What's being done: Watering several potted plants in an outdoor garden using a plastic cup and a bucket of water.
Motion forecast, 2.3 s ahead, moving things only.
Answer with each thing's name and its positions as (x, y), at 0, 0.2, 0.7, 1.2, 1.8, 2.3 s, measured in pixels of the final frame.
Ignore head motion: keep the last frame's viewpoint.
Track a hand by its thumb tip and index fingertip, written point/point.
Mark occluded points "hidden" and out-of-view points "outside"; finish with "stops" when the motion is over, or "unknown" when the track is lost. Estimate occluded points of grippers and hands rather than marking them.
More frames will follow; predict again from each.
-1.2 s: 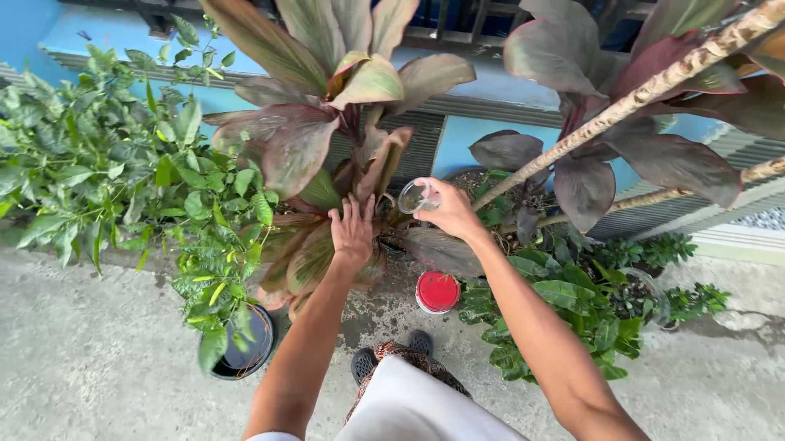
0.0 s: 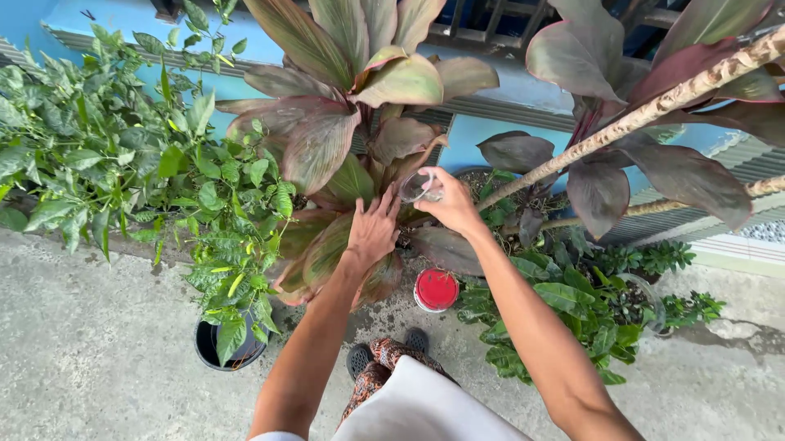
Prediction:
clear plastic cup: (421, 187) (440, 182) (436, 169) (434, 169) (435, 177) (421, 179)
left hand: (397, 233)/(398, 196) (400, 229)/(405, 213) (398, 252)/(409, 231) (410, 217)/(406, 202) (396, 210)/(404, 196) (394, 202)/(403, 192)
right hand: (415, 207)/(420, 171) (433, 204)/(436, 168) (444, 188)/(434, 149) (440, 186)/(433, 150) (443, 196)/(431, 160) (426, 197)/(418, 160)

